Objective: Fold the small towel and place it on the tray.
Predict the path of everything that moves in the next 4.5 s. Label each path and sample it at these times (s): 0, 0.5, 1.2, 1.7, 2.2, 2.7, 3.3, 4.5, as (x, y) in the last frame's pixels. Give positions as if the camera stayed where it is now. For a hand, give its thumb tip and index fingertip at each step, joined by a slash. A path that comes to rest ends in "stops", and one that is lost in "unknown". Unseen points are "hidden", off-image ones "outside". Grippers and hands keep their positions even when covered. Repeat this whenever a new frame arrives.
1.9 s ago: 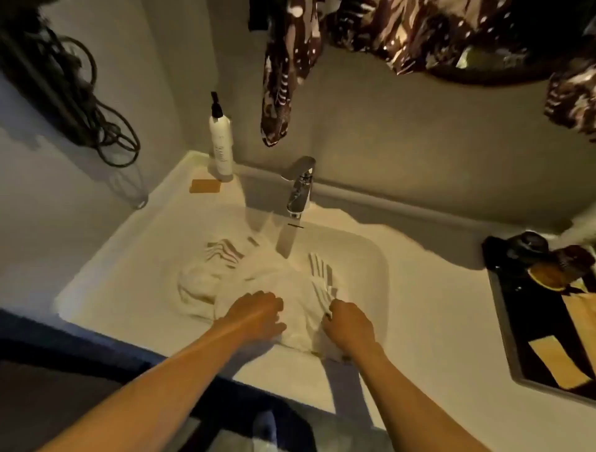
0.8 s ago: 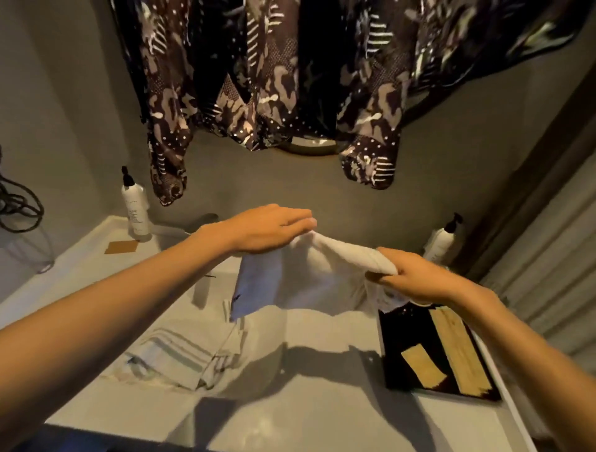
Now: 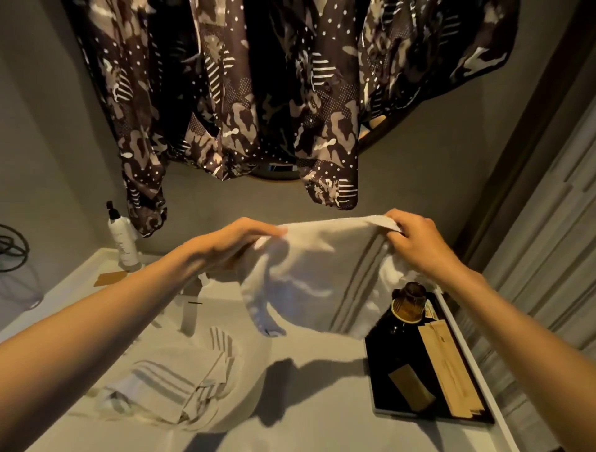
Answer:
small white towel with grey stripes: (321, 272) (317, 300) (301, 437) (312, 434) (291, 437) (345, 441) (309, 433) (300, 439)
left hand: (290, 243)/(296, 258) (275, 266)/(290, 247) outside (264, 412)/(268, 400) outside/(288, 451) outside/(311, 436) outside/(297, 447) (278, 420)/(251, 410)
right hand: (387, 228)/(375, 227) (375, 282)/(383, 273) outside (374, 438)/(391, 442) (343, 434)/(348, 438) (401, 415)/(401, 420) outside/(322, 446) (318, 420)/(333, 426)

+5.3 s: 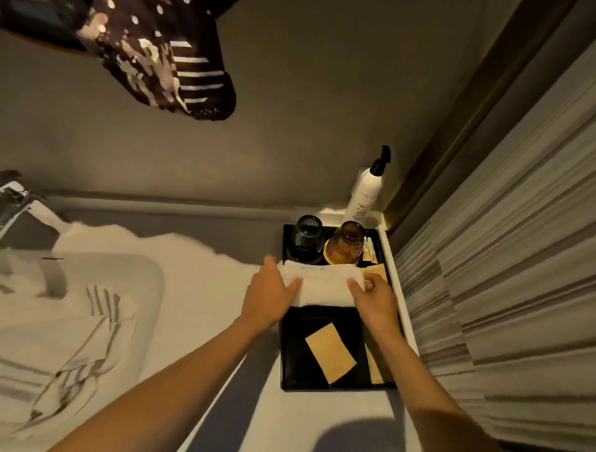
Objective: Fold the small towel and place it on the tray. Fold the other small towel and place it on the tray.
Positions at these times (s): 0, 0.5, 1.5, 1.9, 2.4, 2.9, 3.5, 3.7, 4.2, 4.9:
small white towel with grey stripes: (42, 359) (42, 359) (60, 359) (69, 373) (29, 284) (144, 272) (192, 279) (200, 372) (205, 409) (222, 402)
left hand: (299, 277)/(279, 263) (304, 299)/(313, 270) (1, 413)/outside outside outside outside outside outside (49, 422)/(60, 408) outside/(151, 445)
right hand: (349, 279)/(358, 276) (332, 307)/(332, 280) (56, 369)/(57, 386) (6, 349)/(22, 362) outside (126, 301)/(147, 311) (246, 360)/(236, 352) outside (243, 431)/(254, 439) outside/(258, 438)

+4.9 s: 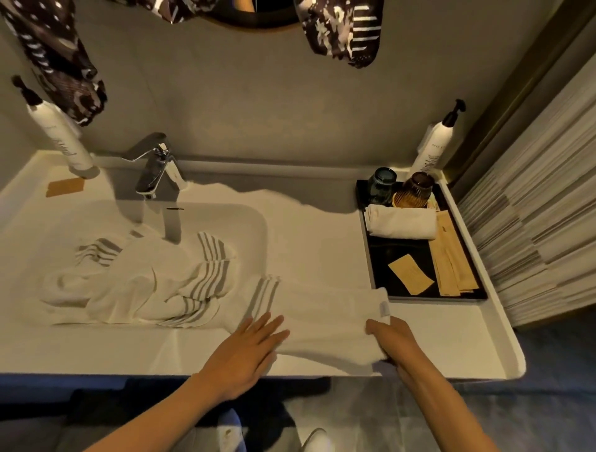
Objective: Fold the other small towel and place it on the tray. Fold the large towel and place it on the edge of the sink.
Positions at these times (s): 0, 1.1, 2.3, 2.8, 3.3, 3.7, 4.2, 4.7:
small white towel with grey stripes: (315, 322) (310, 325) (296, 332) (386, 298) (398, 256) (399, 250) (401, 244) (401, 244)
left hand: (276, 349)/(288, 325) (290, 362)/(302, 340) (278, 323)/(275, 313) (369, 283)/(357, 278) (392, 277)/(400, 260) (393, 262)/(395, 254) (172, 284)/(175, 282) (134, 303)/(127, 293)
right hand: (367, 330)/(367, 324) (330, 339)/(338, 342) (299, 358)/(310, 350) (420, 299)/(419, 292) (437, 255)/(438, 241) (422, 252)/(413, 246) (234, 265)/(229, 273) (189, 306)/(189, 303)

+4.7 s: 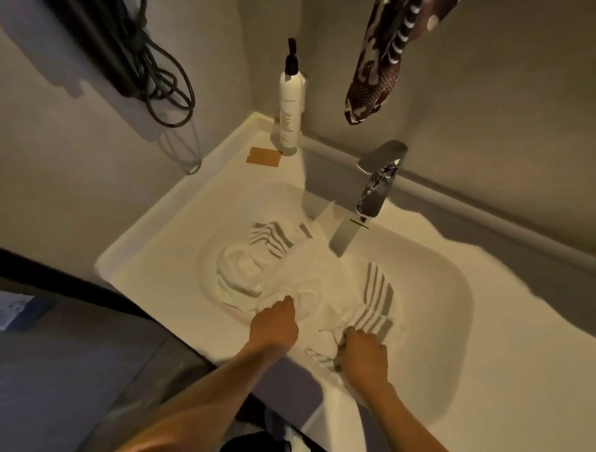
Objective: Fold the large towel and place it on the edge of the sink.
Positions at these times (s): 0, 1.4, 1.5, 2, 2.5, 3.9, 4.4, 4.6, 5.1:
large white towel with grey stripes: (319, 303) (587, 412) outside outside outside outside outside outside outside
left hand: (294, 319)/(288, 300) (540, 202)/outside (574, 228)/outside outside outside unknown
right hand: (344, 352)/(345, 346) outside outside unknown

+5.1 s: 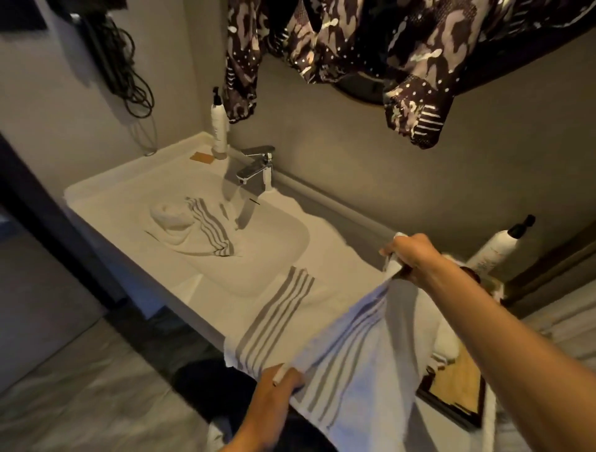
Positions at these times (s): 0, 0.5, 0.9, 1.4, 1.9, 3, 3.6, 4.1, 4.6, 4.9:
large white towel with grey stripes: (340, 340) (307, 351) (306, 351) (296, 325) (297, 317) (299, 326) (296, 327) (309, 319) (303, 316) (302, 319)
left hand: (304, 377)/(286, 386) (231, 370)/(226, 378) (255, 381)/(254, 369) (235, 341)/(235, 324) (221, 318)/(218, 320) (225, 369)/(264, 351) (220, 316)/(233, 313) (292, 261)/(299, 255) (284, 322)/(304, 311) (283, 319)/(303, 311)
right hand: (381, 256)/(391, 254) (286, 289)/(285, 278) (307, 292)/(325, 286) (331, 259)/(336, 248) (290, 300)/(297, 280) (308, 445)/(307, 389) (334, 387)/(324, 380) (365, 341)/(368, 338) (381, 346)/(375, 344) (335, 358)/(357, 370)

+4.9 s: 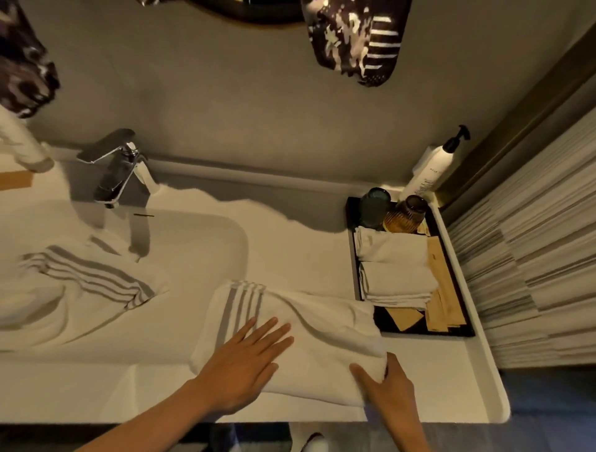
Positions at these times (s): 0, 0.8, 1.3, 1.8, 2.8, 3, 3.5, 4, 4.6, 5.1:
large white towel with grey stripes: (296, 343) (300, 358) (293, 360) (288, 359) (288, 339) (296, 342) (279, 333) (263, 351) (276, 356) (267, 364)
left hand: (278, 361)/(292, 335) (274, 323)/(259, 318) (281, 354)/(256, 339) (266, 334)/(254, 319) (262, 348)/(234, 343) (282, 355)/(281, 339) (289, 315)/(296, 315) (267, 323)/(238, 304) (284, 303)/(285, 293) (274, 335)/(278, 317)
right hand: (351, 365)/(371, 357) (262, 383)/(261, 380) (295, 318)/(284, 287) (299, 306)/(302, 306) (312, 340)/(329, 343) (305, 340)/(323, 338) (260, 378)/(279, 338) (256, 408)/(263, 368) (277, 376)/(286, 347) (270, 381)/(287, 349)

